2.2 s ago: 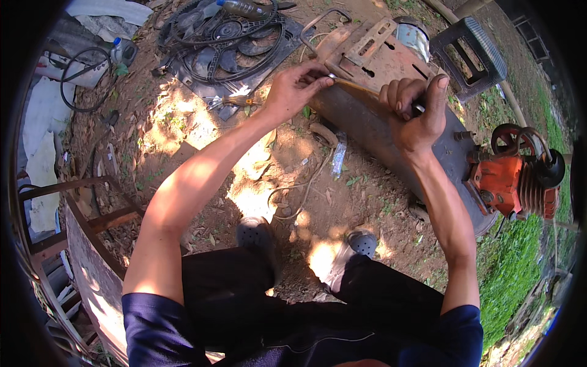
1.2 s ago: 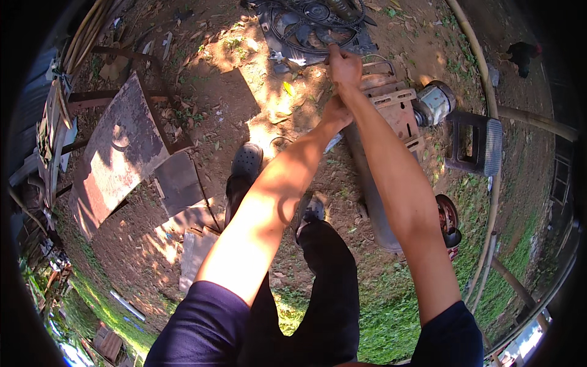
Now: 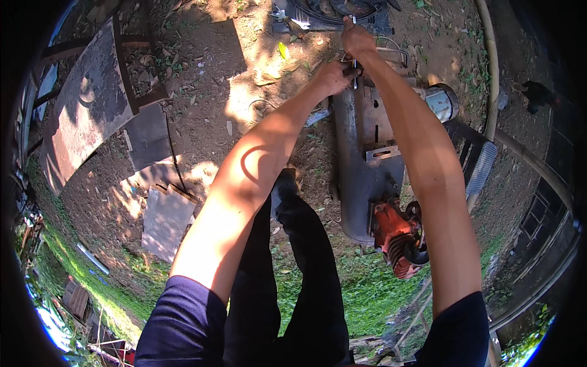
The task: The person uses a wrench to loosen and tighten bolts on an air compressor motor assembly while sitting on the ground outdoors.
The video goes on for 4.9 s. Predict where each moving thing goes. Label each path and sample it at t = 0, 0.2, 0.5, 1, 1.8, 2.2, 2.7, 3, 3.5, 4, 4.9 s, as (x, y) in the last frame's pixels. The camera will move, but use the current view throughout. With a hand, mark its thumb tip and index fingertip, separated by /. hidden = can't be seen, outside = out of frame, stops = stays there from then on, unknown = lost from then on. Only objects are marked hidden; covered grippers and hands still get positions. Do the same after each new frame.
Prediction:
silver metal wrench: (355, 55) (344, 51) (346, 60) (305, 95) (362, 323) (393, 359) (434, 337) (488, 307) (517, 282) (543, 242) (542, 211)
left hand: (360, 72)/(352, 74) (358, 77)/(348, 77) (353, 83)/(358, 76) (308, 113)/(305, 126) (361, 330)/(355, 321) outside/(395, 359) (431, 341)/(433, 336) (488, 312)/(487, 307) (514, 304)/(515, 291) (537, 263)/(535, 254) (529, 230)/(526, 223)
right hand: (345, 22)/(351, 22) (338, 27)/(344, 29) (335, 32)/(340, 36) (310, 59)/(301, 78) (365, 327)/(366, 325) (390, 359)/(388, 352) (430, 341)/(433, 332) (484, 310)/(485, 301) (521, 272)/(518, 260) (545, 241)/(545, 224) (550, 216)/(548, 193)

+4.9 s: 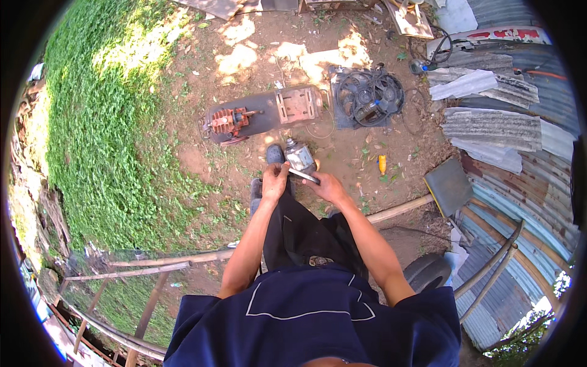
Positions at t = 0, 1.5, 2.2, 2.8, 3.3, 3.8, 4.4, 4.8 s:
silver metal wrench: (301, 174) (392, 141) (349, 105) (343, 104) (340, 114) (323, 125) (274, 144) (243, 129)
rusty air compressor with orange pump: (260, 113) (260, 113) (260, 113) (261, 115) (249, 116) (236, 118) (204, 120) (196, 110)
left hand: (288, 163)/(286, 170) (287, 197)/(289, 199) (215, 133)/(210, 144) (214, 121)/(212, 123) (200, 120)/(198, 123) (180, 109)/(178, 114) (149, 97)/(146, 102) (169, 137)/(172, 146)
right hand: (304, 182)/(311, 181) (389, 142)/(389, 150) (344, 106)/(346, 110) (341, 98)/(338, 106) (338, 106)/(335, 116) (321, 117)/(316, 127) (271, 135)/(262, 138) (239, 124)/(233, 129)

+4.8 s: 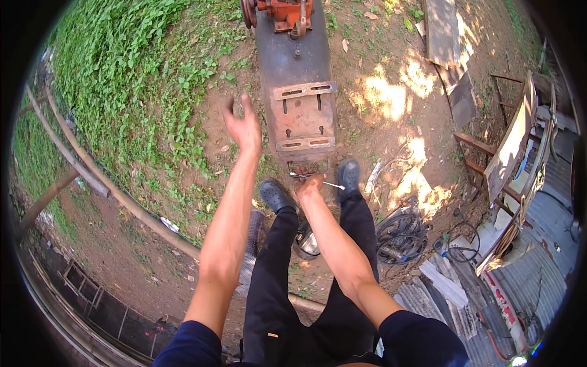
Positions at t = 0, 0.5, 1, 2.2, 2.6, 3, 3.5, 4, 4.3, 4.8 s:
silver metal wrench: (319, 182) (381, 63) hidden (403, 24) (419, 18) (431, 13) (403, 17) (400, 106) (408, 124) hidden
rusty air compressor with orange pump: (297, 78) (300, 72) (296, 68) (280, 49) (281, 31) (283, 37) (285, 29) (283, 62) (294, 68) (347, 83)
left hand: (249, 95)/(230, 101) (284, 161)/(302, 164) (284, 164)/(301, 167) (169, 75)/(171, 99) (174, 65)/(174, 82) (178, 74)/(175, 84) (171, 71)/(173, 79) (165, 70)/(164, 75) (170, 70)/(162, 73) (233, 52)/(226, 53)
right hand: (322, 171)/(309, 164) (370, 61)/(362, 73) outside (386, 16)/(400, 48) outside (423, 2)/(415, 10) (403, 7)/(393, 9) (405, 93)/(396, 95) (403, 109)/(395, 112) (435, 137)/(432, 139)

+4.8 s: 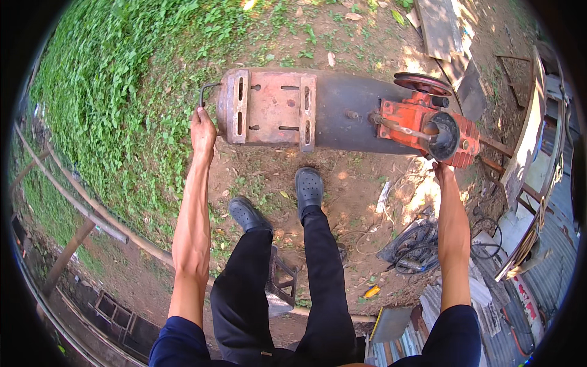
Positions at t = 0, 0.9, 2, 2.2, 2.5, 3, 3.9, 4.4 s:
rusty air compressor with orange pump: (335, 112) (398, 108) (403, 104) stops
left hand: (200, 109)/(197, 107) (320, 19)/(314, 19) (327, 29)/(322, 26) (321, 53)/(319, 54) (330, 68)/(333, 67) (338, 70)/(340, 66) (336, 70)/(335, 64) (338, 67)/(336, 60)
right hand: (447, 146)/(444, 148) (449, 193)/(447, 191) (361, 98)/(365, 91) (359, 96)/(362, 89) (356, 88)/(359, 81) (357, 88)/(361, 86) (365, 103)/(375, 108) (385, 101)/(384, 103)

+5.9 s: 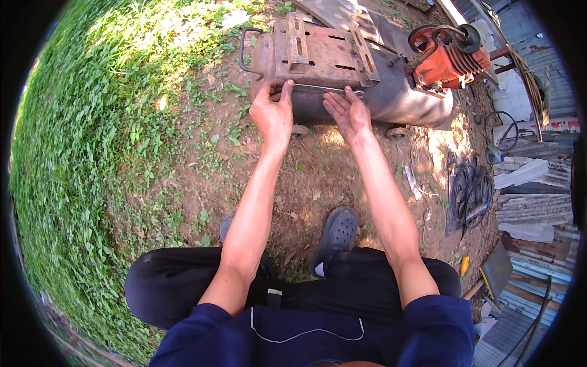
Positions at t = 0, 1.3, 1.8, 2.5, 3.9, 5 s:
silver metal wrench: (326, 89) (325, 90) (325, 92) (248, 85) (276, 168) (322, 97)
left hand: (290, 84)/(283, 86) (284, 90)/(279, 84) (286, 90)/(280, 83) (200, 79)/(199, 80) (221, 85)/(220, 89) (286, 93)/(283, 84)
right hand: (349, 87)/(339, 91) (353, 87)/(340, 89) (375, 92)/(359, 93) (202, 88)/(222, 86) (233, 169)/(241, 167) (340, 102)/(343, 101)

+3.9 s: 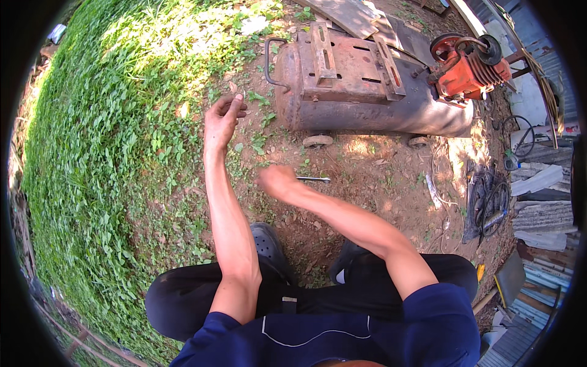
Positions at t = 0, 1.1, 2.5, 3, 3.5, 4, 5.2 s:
silver metal wrench: (301, 178) (347, 108) (343, 111) (346, 106) (344, 112) (315, 86) (293, 133)
left hand: (245, 96)/(244, 99) (312, 105)/(309, 96) (311, 103)/(306, 95) (315, 107)/(313, 99) (315, 110)/(312, 104) (316, 108)/(308, 102) (311, 108)/(311, 97)
right hand: (258, 178)/(265, 177) (365, 114)/(367, 112) (353, 122)/(363, 116) (357, 117)/(368, 116) (358, 120)/(369, 121) (310, 73)/(319, 68) (278, 144)/(280, 136)

